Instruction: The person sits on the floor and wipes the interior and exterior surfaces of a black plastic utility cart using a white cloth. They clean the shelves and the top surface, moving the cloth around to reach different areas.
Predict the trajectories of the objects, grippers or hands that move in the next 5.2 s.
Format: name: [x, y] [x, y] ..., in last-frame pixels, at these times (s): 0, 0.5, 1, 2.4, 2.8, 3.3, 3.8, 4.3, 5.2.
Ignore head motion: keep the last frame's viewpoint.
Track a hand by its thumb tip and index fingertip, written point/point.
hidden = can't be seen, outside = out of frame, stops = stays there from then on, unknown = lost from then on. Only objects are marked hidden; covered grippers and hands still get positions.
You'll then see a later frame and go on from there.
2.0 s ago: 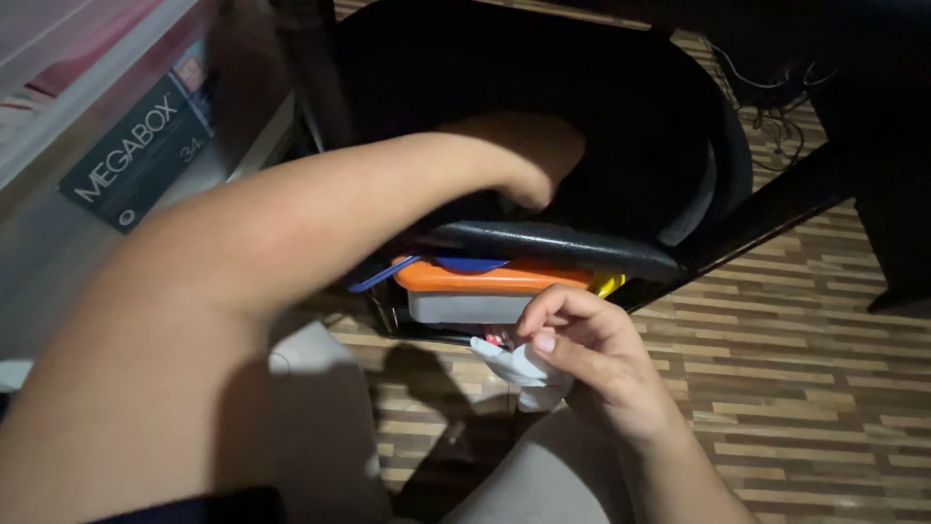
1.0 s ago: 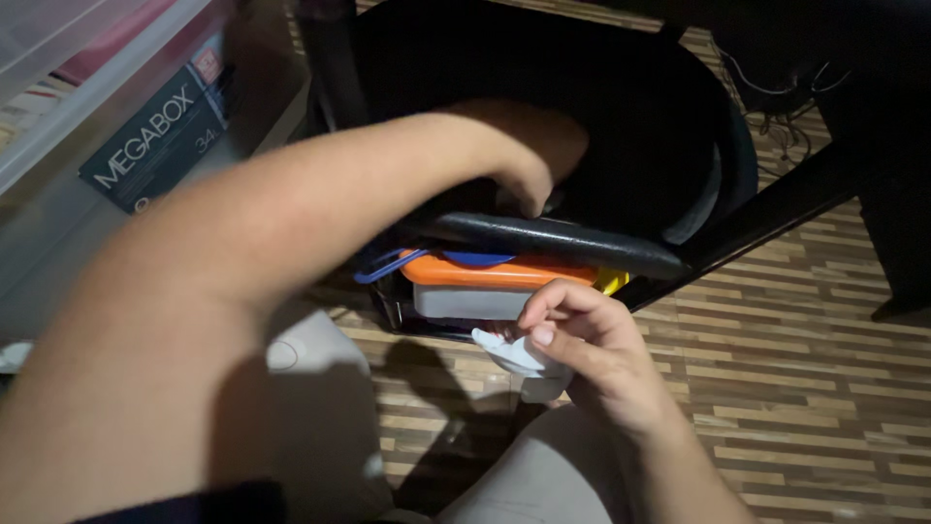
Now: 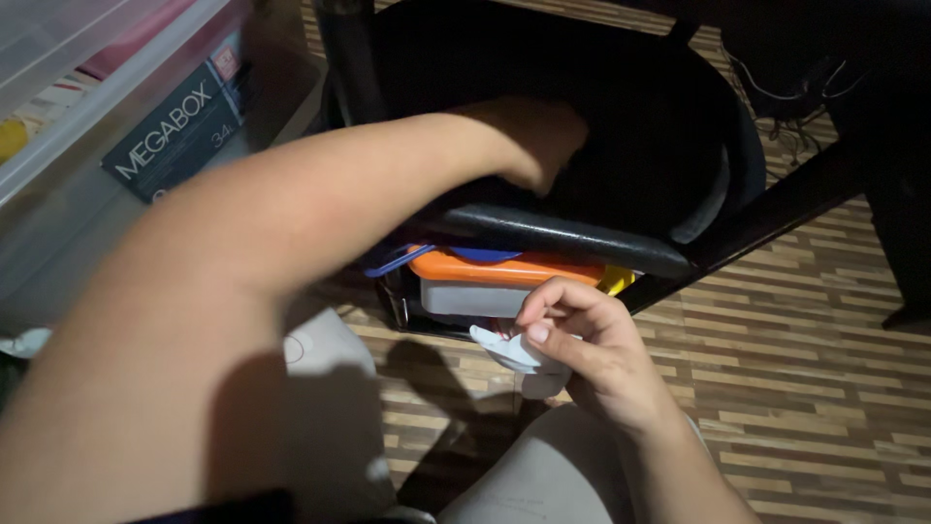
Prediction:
white cloth wipe: [525, 358] [529, 356] [530, 356] [527, 359] [524, 360] [528, 360] [542, 366] [611, 328] [703, 365]
crumpled dirty gray wipe: [542, 187] [572, 179] [585, 192] [579, 197] [591, 194] [569, 174] [544, 150] [507, 218] hidden
left hand: [542, 186]/[553, 170] [558, 185]/[570, 164] [600, 197]/[566, 193] [563, 202]/[565, 185] [576, 207]/[579, 194] [584, 198]/[590, 184] [582, 127]/[578, 129] [508, 216]/[521, 223] [450, 420]/[447, 411]
right hand: [532, 325]/[527, 325] [534, 324]/[529, 320] [534, 329]/[530, 326] [534, 332]/[530, 327] [530, 338]/[527, 329] [532, 334]/[528, 329] [545, 349]/[544, 338] [630, 318]/[627, 305] [737, 333]/[736, 324]

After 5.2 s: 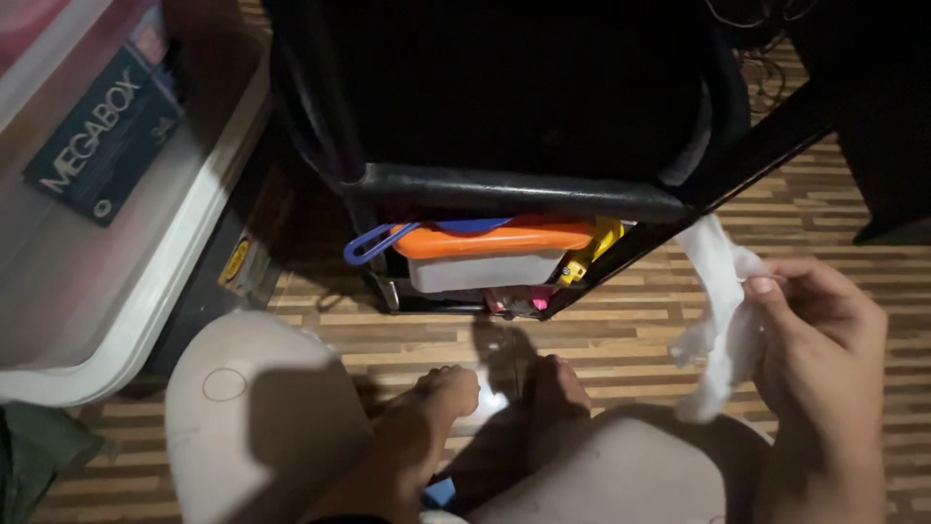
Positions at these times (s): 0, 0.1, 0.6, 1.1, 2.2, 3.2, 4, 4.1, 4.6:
white cloth wipe: [722, 313] [728, 326] [681, 286] [548, 325] [504, 327] [631, 291] [655, 281] [652, 283] [600, 289]
left hand: [459, 395]/[455, 387] [455, 394]/[454, 384] [456, 353]/[456, 340] [534, 315]/[552, 275] [554, 142]/[558, 134] [498, 337]/[503, 322] [444, 355]/[437, 354] [444, 353]/[437, 350] [504, 352]/[508, 338]
right hand: [756, 276]/[754, 267] [762, 278]/[756, 274] [717, 276]/[708, 281] [553, 278]/[548, 279] [517, 344]/[516, 345] [672, 292]/[661, 281] [674, 265]/[670, 261] [669, 268]/[668, 264] [613, 295]/[600, 274]

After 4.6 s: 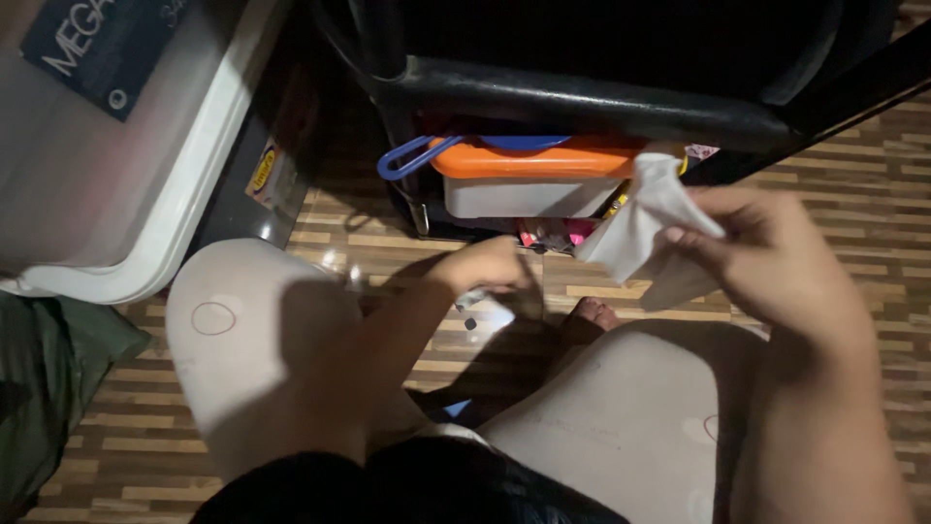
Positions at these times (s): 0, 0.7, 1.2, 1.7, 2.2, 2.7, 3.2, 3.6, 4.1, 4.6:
white cloth wipe: [652, 230] outside [566, 105] [649, 101] [592, 114] [550, 101] [526, 99] [471, 296] stops
left hand: [532, 294]/[537, 280] [617, 97]/[583, 104] [712, 154]/[719, 101] [777, 134]/[786, 73] [656, 156]/[676, 111] [578, 105]/[544, 131] [538, 128]/[568, 112] [474, 288]/[476, 288] [461, 300]/[460, 303] [462, 301]/[459, 302]
right hand: [666, 237]/[654, 213] [578, 293]/[551, 239] [591, 303]/[559, 237] [574, 306]/[556, 259] [550, 322]/[529, 264] [570, 326]/[541, 247] [572, 320]/[553, 247] [591, 286]/[586, 249] [582, 287]/[581, 244] [577, 297]/[572, 254]

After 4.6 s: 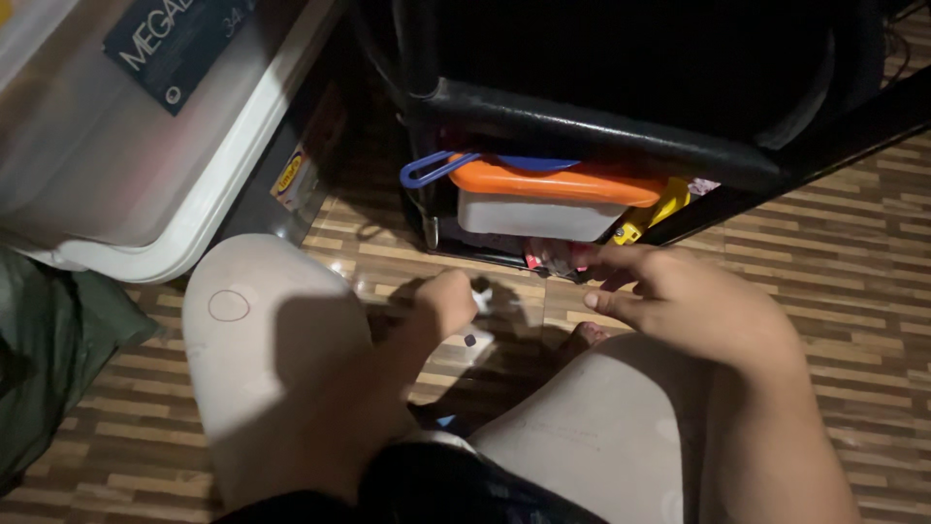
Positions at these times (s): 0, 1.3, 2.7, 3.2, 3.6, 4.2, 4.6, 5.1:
white cloth wipe: [479, 300] [665, 131] [686, 10] [538, 6] outside outside outside outside
left hand: [467, 305]/[464, 306] [628, 116]/[618, 96] [553, 242]/[555, 231] [561, 140]/[561, 134] [609, 35]/[613, 5] [583, 39]/[591, 21] [580, 31]/[588, 14] [565, 31]/[571, 9]
right hand: [581, 299]/[577, 261] [773, 102]/[773, 93] outside outside [543, 45]/outside outside [486, 27]/outside [531, 89]/[520, 61]

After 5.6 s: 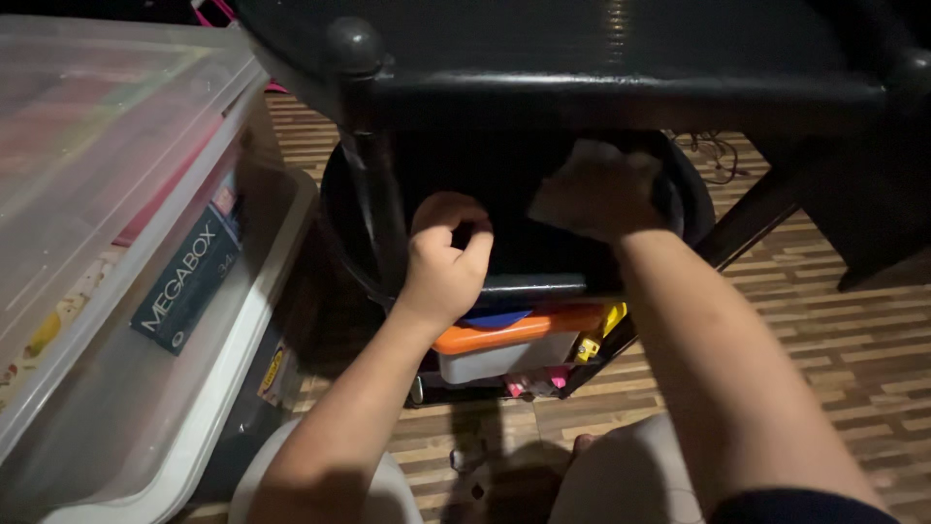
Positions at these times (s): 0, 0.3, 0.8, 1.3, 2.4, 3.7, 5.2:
white cloth wipe: [589, 186] [514, 166] [459, 178] [608, 209] [495, 193] [479, 192] [674, 221]
left hand: [484, 226]/[484, 219] [482, 225]/[482, 218] [478, 225]/[480, 207] [503, 217]/[500, 208] [519, 194]/[504, 184] [527, 204]/[495, 181] [651, 242]/[655, 229]
right hand: [546, 191]/[565, 177] [481, 163]/[497, 133] [467, 249]/[449, 220] [553, 232]/[577, 201] [584, 211]/[591, 178] [619, 218]/[625, 190] [651, 206]/[641, 192]

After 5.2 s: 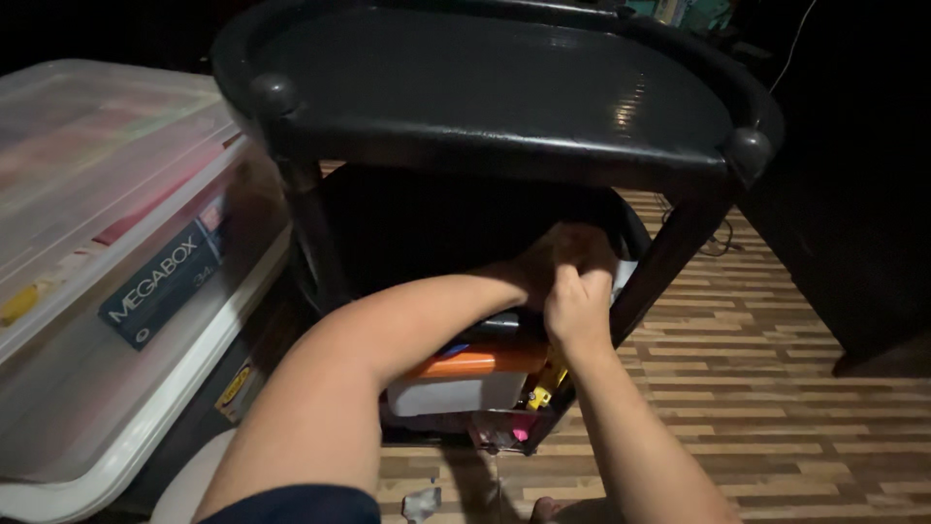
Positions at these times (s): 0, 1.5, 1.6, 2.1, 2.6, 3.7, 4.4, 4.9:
white cloth wipe: [617, 271] [568, 214] [576, 224] [463, 215] [465, 188] [613, 254] [485, 293] [392, 283]
left hand: [593, 289]/[600, 277] [590, 234]/[591, 216] [588, 253]/[590, 238] [507, 226]/[491, 215] [512, 159]/[493, 138] [620, 262]/[633, 239] [506, 276]/[518, 267] [415, 268]/[417, 267]
right hand: [565, 247]/[560, 235] [552, 248]/[549, 222] [551, 255]/[543, 228] [558, 245]/[547, 241] [533, 253]/[519, 262] [572, 282]/[557, 250] [576, 247]/[542, 245] [554, 237]/[538, 236]

